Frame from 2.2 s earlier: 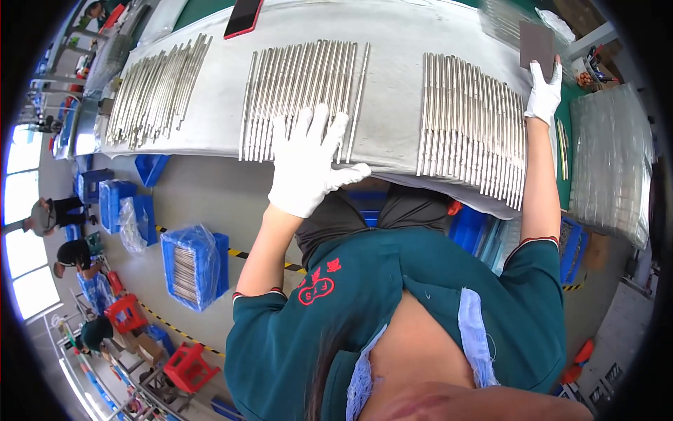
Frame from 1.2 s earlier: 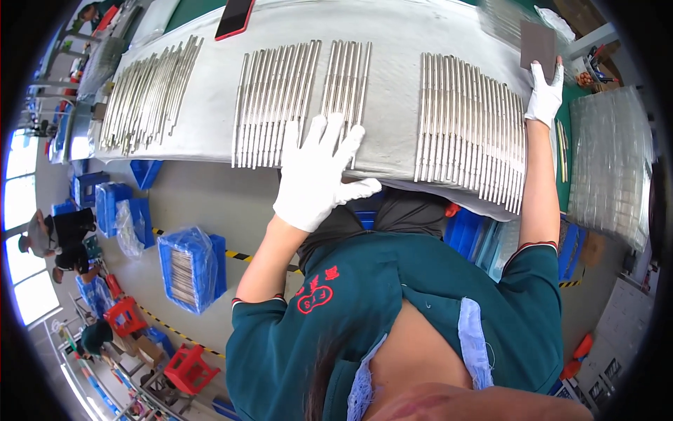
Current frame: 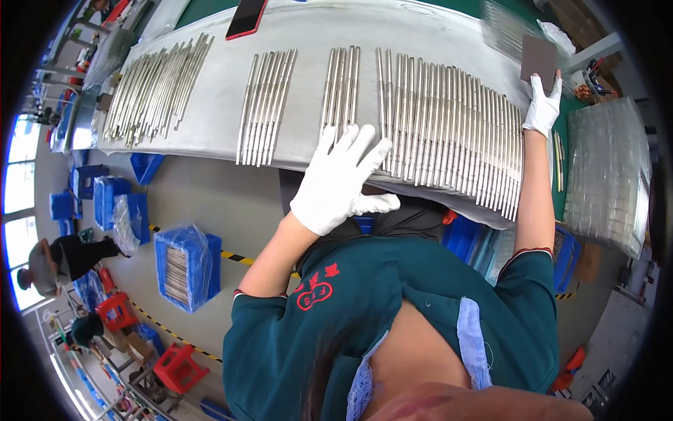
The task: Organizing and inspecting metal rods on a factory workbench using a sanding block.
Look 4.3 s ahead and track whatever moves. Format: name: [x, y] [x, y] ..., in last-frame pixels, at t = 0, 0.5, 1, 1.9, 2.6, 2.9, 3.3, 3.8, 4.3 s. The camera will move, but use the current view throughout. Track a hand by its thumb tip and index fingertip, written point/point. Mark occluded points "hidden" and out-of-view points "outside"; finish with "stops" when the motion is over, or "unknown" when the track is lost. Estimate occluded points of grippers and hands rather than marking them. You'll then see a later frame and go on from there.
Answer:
dark brown sanding block: [538, 61] [540, 60] [539, 60] [529, 57] [528, 58] [523, 58] [523, 63] [518, 62] hidden
row of shiny metal rods: [394, 114] [409, 116] [402, 113] [413, 119] [417, 123] [419, 126] stops
left hand: [391, 204]/[376, 139] [301, 145]/[268, 106] [312, 123]/[283, 90] [347, 56]/[345, 49] [384, 54]/[381, 50] [406, 57]/[402, 52] [419, 64]/[415, 58] [455, 73]/[451, 68] [468, 81]/[462, 76]
right hand: [533, 72]/[553, 69] [534, 73]/[554, 69] [534, 73]/[553, 69] [525, 70]/[547, 62] [523, 70]/[546, 63] [520, 70]/[542, 62] [517, 71]/[538, 60] [512, 70]/[539, 61] unknown

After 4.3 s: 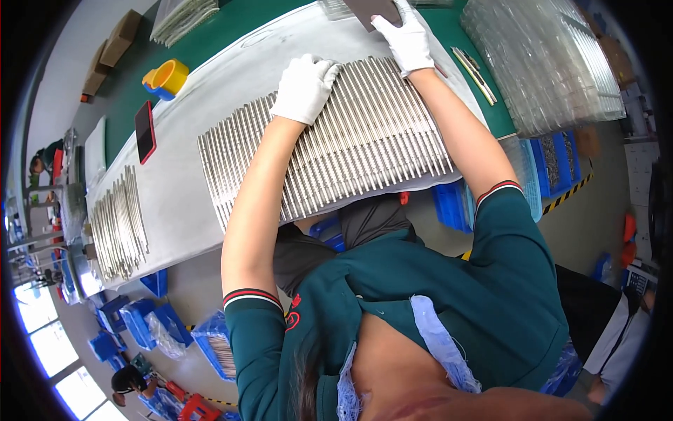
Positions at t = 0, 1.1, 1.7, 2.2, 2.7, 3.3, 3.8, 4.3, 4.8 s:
dark brown sanding block: hidden [381, 5] [381, 9] [379, 9] [372, 13] [348, 22] [378, 102] [367, 106] [407, 92]
left hand: [336, 67]/[331, 65] [341, 214]/[308, 157] [336, 201]/[327, 162] [337, 203]/[327, 169] [383, 185]/[383, 143] [395, 182]/[386, 143] [403, 194]/[390, 157] stops

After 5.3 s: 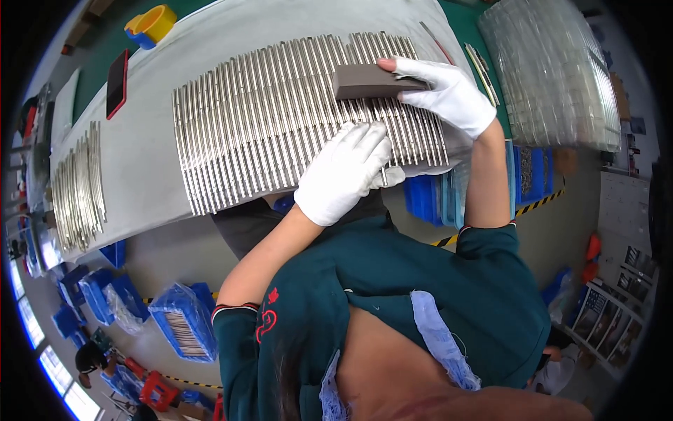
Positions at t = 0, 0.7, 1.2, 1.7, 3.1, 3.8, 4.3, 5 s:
dark brown sanding block: [374, 81] outside outside outside outside outside stops
row of shiny metal rods: [307, 116] [302, 114] [308, 111] [313, 111] [301, 110] stops
left hand: [379, 172]/[385, 140] [394, 175]/[384, 138] [387, 171]/[382, 123] [394, 175]/[397, 126] [345, 191]/[318, 127] [266, 198]/[229, 141] [246, 197]/[193, 148] [248, 194]/[209, 146]
right hand: [403, 93]/[382, 62] outside [389, 0]/outside outside outside outside stops

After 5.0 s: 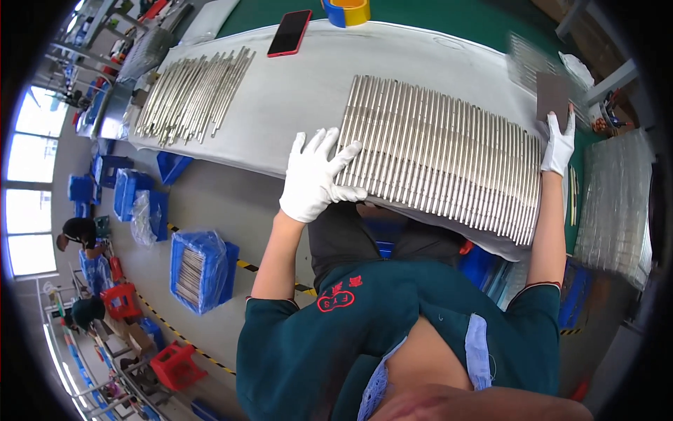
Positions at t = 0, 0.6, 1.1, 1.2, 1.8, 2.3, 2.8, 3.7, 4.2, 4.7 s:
dark brown sanding block: [553, 98] [550, 94] [550, 95] [549, 94] [548, 93] [449, 126] [413, 112] [469, 133] [570, 103] [562, 103]
left hand: [365, 198]/[355, 139] [363, 188]/[354, 137] [363, 193]/[352, 137] [362, 191]/[351, 137] [357, 179]/[348, 140] [366, 166]/[356, 134] [375, 168]/[367, 137] [368, 169]/[371, 152] [352, 148]/[352, 128] [373, 208]/[359, 159]
right hand: [550, 109]/[565, 102] [548, 107]/[563, 99] [547, 107]/[563, 99] [547, 107]/[564, 99] [546, 105]/[563, 97] [460, 147]/[454, 107] [427, 128]/[408, 96] [485, 153]/[475, 117] [565, 115]/[585, 109] [559, 116]/[576, 109]

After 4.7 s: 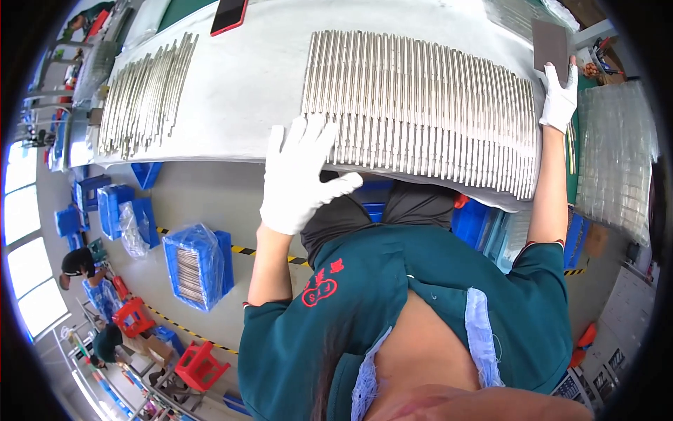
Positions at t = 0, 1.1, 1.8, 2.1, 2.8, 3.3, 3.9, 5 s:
row of shiny metal rods: [423, 107] [418, 105] [436, 112] [436, 112] [430, 111] [428, 112] [426, 112] [413, 109]
left hand: [353, 176]/[329, 126] [370, 186]/[342, 124] [373, 183]/[349, 118] [399, 190]/[388, 124] [391, 188]/[372, 123] [369, 182]/[354, 126] [420, 197]/[425, 134] [397, 190]/[394, 129]

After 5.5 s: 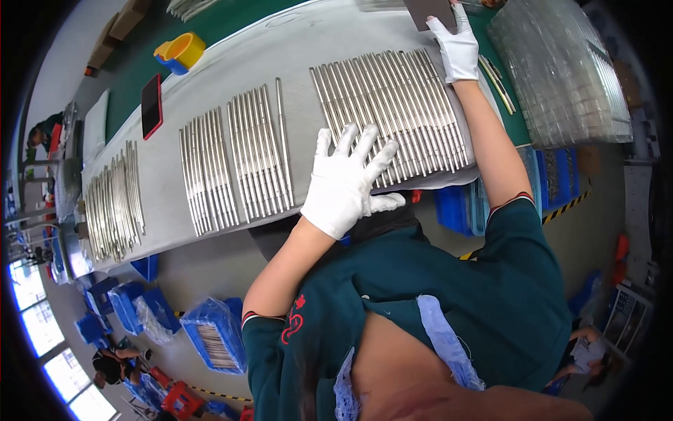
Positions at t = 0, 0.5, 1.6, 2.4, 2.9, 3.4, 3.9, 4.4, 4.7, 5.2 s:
dark brown sanding block: [430, 13] [429, 13] [405, 17] [373, 89] [363, 29] [435, 12] [439, 15] [428, 10] [418, 10] hidden
row of shiny metal rods: [326, 134] [321, 135] [314, 136] [316, 141] [311, 141] [312, 139] [333, 131] [325, 132] [331, 127] [323, 132]
left hand: [397, 204]/[393, 139] [358, 210]/[341, 150] [408, 191]/[379, 127] [398, 183]/[384, 128] [395, 182]/[381, 128] [423, 203]/[424, 137] [385, 209]/[377, 144] [428, 202]/[437, 139] [411, 212]/[413, 143] [451, 196]/[459, 135]
right hand: [429, 21]/outside [429, 21]/outside [416, 35]/[430, 3] [405, 93]/[374, 72] [391, 41]/[384, 10] [435, 2]/outside [441, 1]/outside [433, 1]/outside [423, 2]/outside outside

